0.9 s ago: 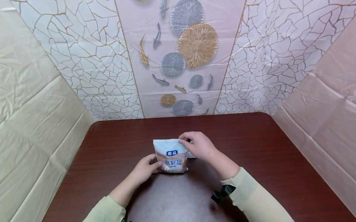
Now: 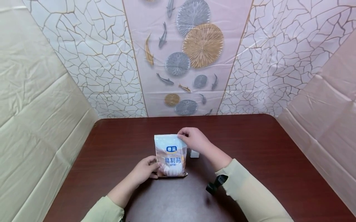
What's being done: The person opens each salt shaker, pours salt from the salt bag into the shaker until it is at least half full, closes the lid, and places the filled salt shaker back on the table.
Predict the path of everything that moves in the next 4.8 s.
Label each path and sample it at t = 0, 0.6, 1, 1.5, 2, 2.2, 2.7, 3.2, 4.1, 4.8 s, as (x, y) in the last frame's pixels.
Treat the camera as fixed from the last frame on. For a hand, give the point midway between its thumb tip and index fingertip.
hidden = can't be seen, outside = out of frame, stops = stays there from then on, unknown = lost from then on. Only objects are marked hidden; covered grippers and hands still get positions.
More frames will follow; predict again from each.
left hand: (165, 162) (166, 162) (165, 162) (164, 163) (163, 163) (163, 163) (163, 164) (164, 162) (162, 155) (166, 154)
right hand: (181, 136) (181, 135) (181, 135) (182, 137) (181, 138) (181, 139) (182, 142) (180, 140) (174, 145) (200, 159)

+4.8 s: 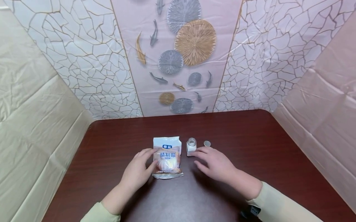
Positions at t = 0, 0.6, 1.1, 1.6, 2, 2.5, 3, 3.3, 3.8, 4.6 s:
left hand: (162, 154) (163, 154) (169, 154) (177, 149) (187, 146) (193, 145) stops
right hand: (196, 157) (213, 155) (215, 152) (215, 146) (212, 144) (211, 144) stops

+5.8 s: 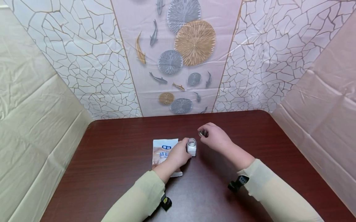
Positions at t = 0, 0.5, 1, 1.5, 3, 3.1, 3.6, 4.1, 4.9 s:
round metal shaker lid: (203, 133) (197, 135) (193, 139) (192, 141) stops
right hand: (203, 133) (197, 136) (194, 139) (192, 141) stops

